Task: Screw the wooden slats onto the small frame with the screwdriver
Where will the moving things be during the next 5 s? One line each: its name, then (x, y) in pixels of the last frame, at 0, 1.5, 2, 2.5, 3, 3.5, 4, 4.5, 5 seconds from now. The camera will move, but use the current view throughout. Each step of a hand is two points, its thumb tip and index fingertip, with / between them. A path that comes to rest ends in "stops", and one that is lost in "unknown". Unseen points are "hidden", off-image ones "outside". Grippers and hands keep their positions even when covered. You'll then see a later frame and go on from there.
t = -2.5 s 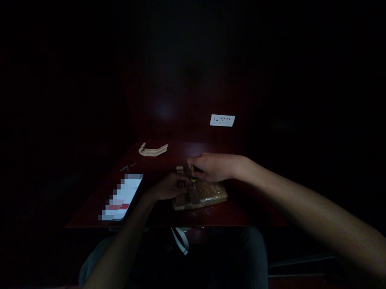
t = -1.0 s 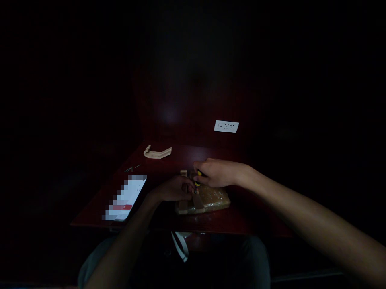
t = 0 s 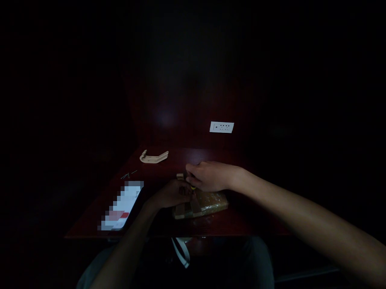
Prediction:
right hand: (188, 180)/(191, 178) (195, 183)/(194, 181) (193, 182)/(193, 180) (193, 181)/(194, 180) (191, 180)/(194, 179) (195, 178)/(196, 179) (193, 182)/(195, 180) stops

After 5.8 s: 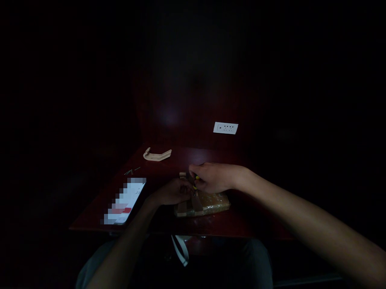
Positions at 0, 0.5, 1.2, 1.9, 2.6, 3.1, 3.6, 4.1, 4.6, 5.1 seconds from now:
right hand: (195, 184)/(194, 180) (197, 181)/(197, 179) (195, 182)/(197, 179) (195, 181)/(196, 180) (196, 180)/(197, 180) (193, 178)/(195, 178) (195, 177)/(198, 181) (197, 176)/(196, 176) (201, 178)/(189, 175) (203, 175)/(190, 171)

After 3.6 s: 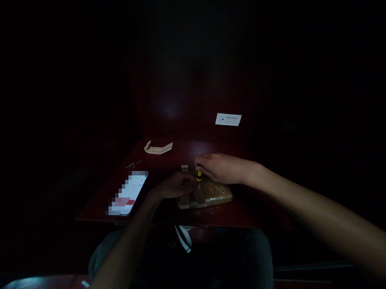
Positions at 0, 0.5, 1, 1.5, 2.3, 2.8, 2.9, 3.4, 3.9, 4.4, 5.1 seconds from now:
left hand: (195, 189)/(199, 188) (194, 189)/(197, 189) (194, 188)/(198, 188) (194, 188)/(199, 187) (194, 189)/(199, 187) (199, 186)/(197, 188) (198, 186)/(198, 187) (196, 182)/(197, 181) (199, 180)/(199, 179) (200, 179)/(200, 178) (202, 179)/(202, 178)
right hand: (197, 169)/(201, 173) (200, 169)/(199, 169) (204, 170)/(192, 167) (206, 168)/(193, 163) (202, 166)/(196, 164) (201, 166)/(189, 166) (202, 165)/(190, 166) (201, 164)/(189, 163) (203, 168)/(194, 167) stops

